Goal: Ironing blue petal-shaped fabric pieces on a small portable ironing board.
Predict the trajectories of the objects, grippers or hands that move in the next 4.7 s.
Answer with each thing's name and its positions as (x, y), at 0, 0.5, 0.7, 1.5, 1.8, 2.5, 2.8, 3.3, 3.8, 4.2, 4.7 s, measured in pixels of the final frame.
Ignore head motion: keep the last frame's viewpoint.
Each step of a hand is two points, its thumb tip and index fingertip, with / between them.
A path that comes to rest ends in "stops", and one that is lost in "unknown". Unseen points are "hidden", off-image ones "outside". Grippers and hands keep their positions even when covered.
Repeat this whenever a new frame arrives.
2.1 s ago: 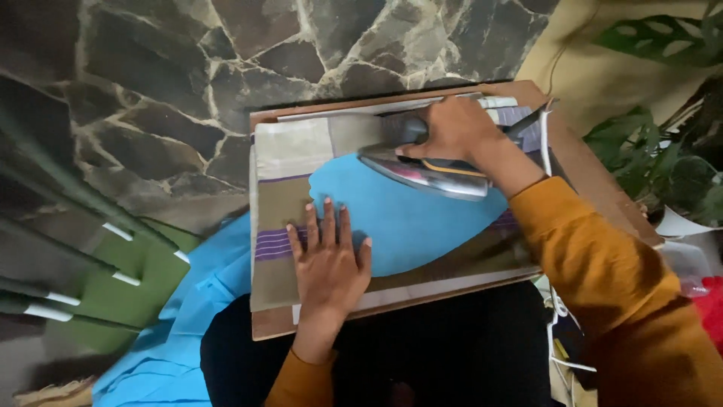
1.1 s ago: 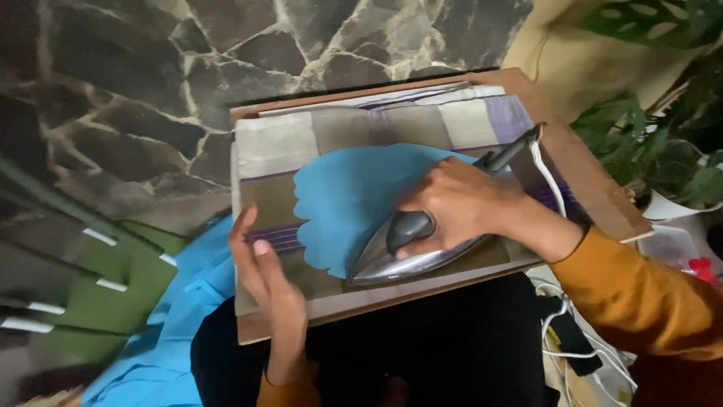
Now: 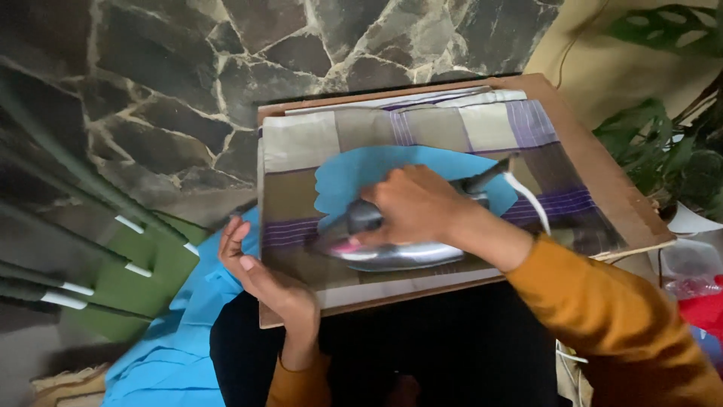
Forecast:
grey electric clothes iron: (395, 235) (419, 215) (388, 197) (462, 166) (492, 171) (417, 172) (408, 165) (405, 208) (399, 208) (410, 254) (441, 226)
left hand: (241, 254)/(249, 224) (261, 243)/(265, 219) (316, 231)/(299, 208) (374, 233)/(348, 204) (373, 235)/(345, 204) (360, 236)/(334, 199) (358, 231)/(328, 199) (302, 223)/(285, 194) (289, 226)/(275, 201) (273, 231)/(263, 203) (345, 231)/(326, 202)
right hand: (360, 248)/(378, 215) (388, 209)/(420, 184) (349, 190)/(390, 169) (433, 152)/(461, 131) (461, 157)/(490, 140) (385, 163)/(413, 142) (373, 151)/(401, 135) (367, 194)/(395, 174) (356, 196)/(387, 174) (370, 259)/(391, 226) (406, 218)/(436, 196)

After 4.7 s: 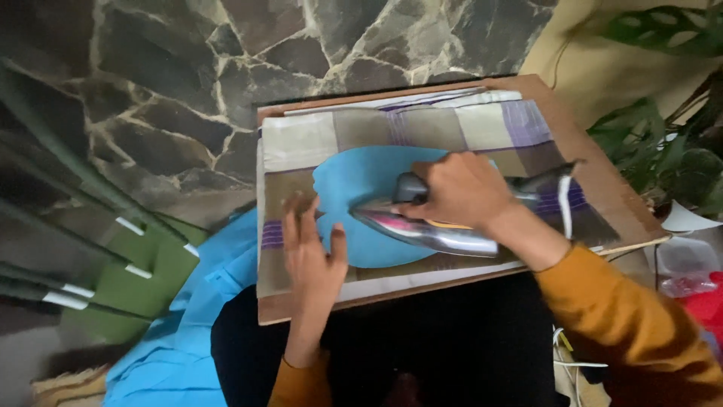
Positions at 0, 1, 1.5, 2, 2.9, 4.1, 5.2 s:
grey electric clothes iron: (435, 220) (472, 164) (508, 135) (521, 136) (525, 138) (407, 201) (368, 254)
blue fabric petal: (384, 192) (384, 192) (414, 207) (420, 206) (486, 117) (343, 195) (343, 195)
left hand: (340, 226)/(321, 198) (376, 237)/(347, 206) (346, 175)/(331, 146) (358, 162)/(346, 154) (409, 144)/(429, 127) (329, 306)/(322, 275) (252, 315)/(240, 270)
right hand: (400, 213)/(430, 191) (439, 146)/(468, 129) (473, 121)/(503, 103) (484, 122)/(503, 97) (488, 121)/(525, 106) (376, 205)/(392, 165) (345, 270)/(356, 231)

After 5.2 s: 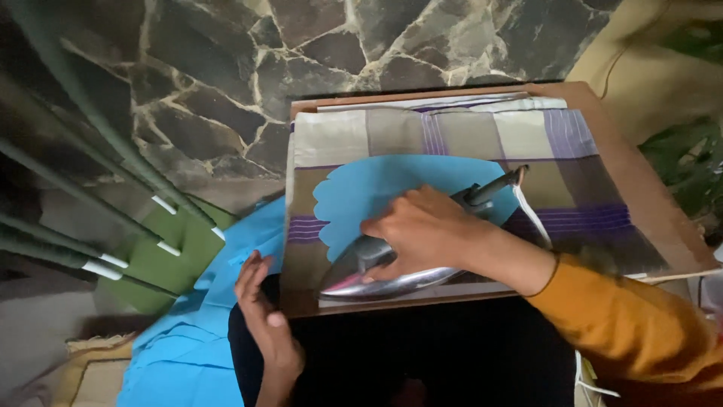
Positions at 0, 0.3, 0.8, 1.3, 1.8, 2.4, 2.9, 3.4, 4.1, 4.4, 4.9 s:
grey electric clothes iron: (401, 266) (477, 243) (461, 189) (480, 140) (536, 143) (552, 137) (517, 134) (517, 134) (517, 134) hidden hidden
blue fabric petal: (378, 198) (378, 198) (378, 198) (446, 220) (487, 212) (435, 211) (366, 256) hidden outside outside outside
left hand: (278, 313)/(268, 263) (312, 266)/(307, 235) (341, 185)/(334, 163) (344, 194)/(332, 159) (347, 203)/(338, 149) (314, 192)/(319, 181) (227, 203)/(260, 159) outside (117, 389)/(131, 406) (158, 388)/(188, 377) (196, 388)/(174, 385)
right hand: (373, 277)/(388, 237) (456, 249)/(459, 227) (431, 184)/(455, 154) (443, 132)/(475, 109) (499, 132)/(533, 105) (516, 134)/(530, 84) (366, 282)/(372, 214) (352, 302)/(335, 283) (263, 334)/(305, 347) (283, 331)/(310, 340) (270, 361)/(279, 346)

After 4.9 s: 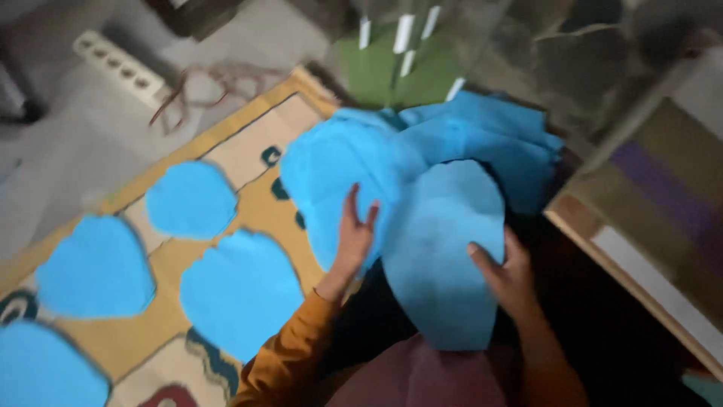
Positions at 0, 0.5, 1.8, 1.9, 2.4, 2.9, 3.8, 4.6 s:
blue fabric petal: (446, 254) (357, 264) (267, 309) (265, 308) (265, 303) (270, 303) (261, 300) (260, 294)
left hand: (377, 204)/(358, 185) (317, 237)/(340, 223) (218, 301)/(220, 303) (218, 298)/(220, 298) (219, 295)/(222, 296) (221, 296)/(220, 296) (217, 311)/(187, 288) (287, 281)/(269, 257)
right hand: (460, 247)/(474, 243) (350, 300)/(337, 247) (306, 326)/(319, 300) (306, 326)/(319, 299) (311, 319)/(321, 294) (315, 318)/(323, 294) (322, 321)/(322, 304) (370, 312)/(365, 299)

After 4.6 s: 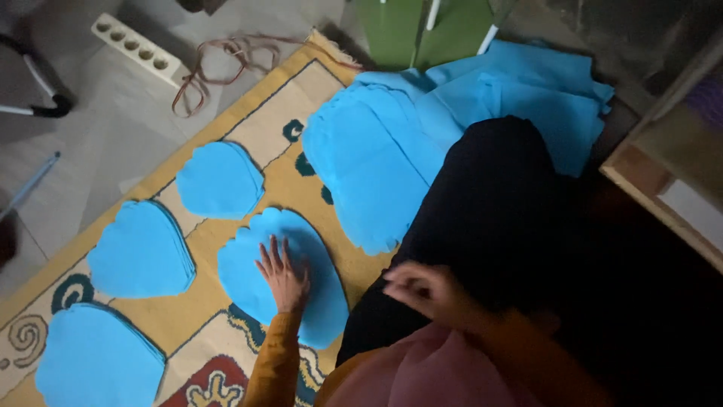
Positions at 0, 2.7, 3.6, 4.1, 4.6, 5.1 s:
creased blue fabric petal: (367, 170) hidden outside outside outside outside

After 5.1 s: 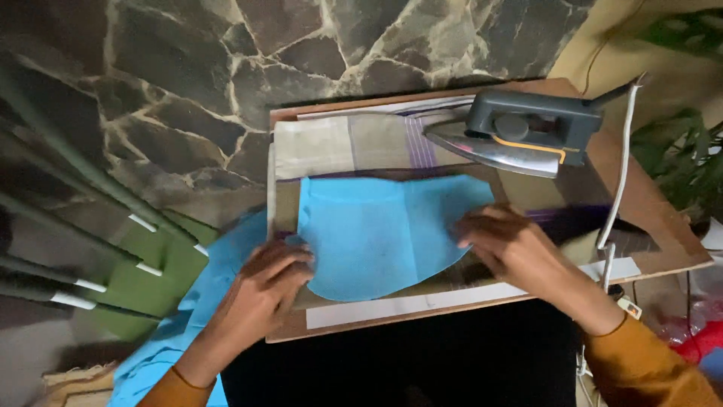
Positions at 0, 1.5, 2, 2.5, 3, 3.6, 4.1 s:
creased blue fabric petal: (386, 235) (383, 236) (375, 238) (370, 173) (390, 200) (404, 221) (403, 222)
left hand: (298, 287)/(306, 279) (374, 217)/(367, 170) (336, 177)/(329, 164) (298, 119)/(283, 123) (343, 258)/(344, 257) (313, 284)/(336, 272) (314, 275)/(328, 258)
right hand: (479, 252)/(468, 243) (462, 256)/(464, 243) (422, 198)/(429, 180) (436, 115)/(446, 121) (498, 222)/(464, 210) (485, 263)/(476, 248) (483, 268)/(478, 240)

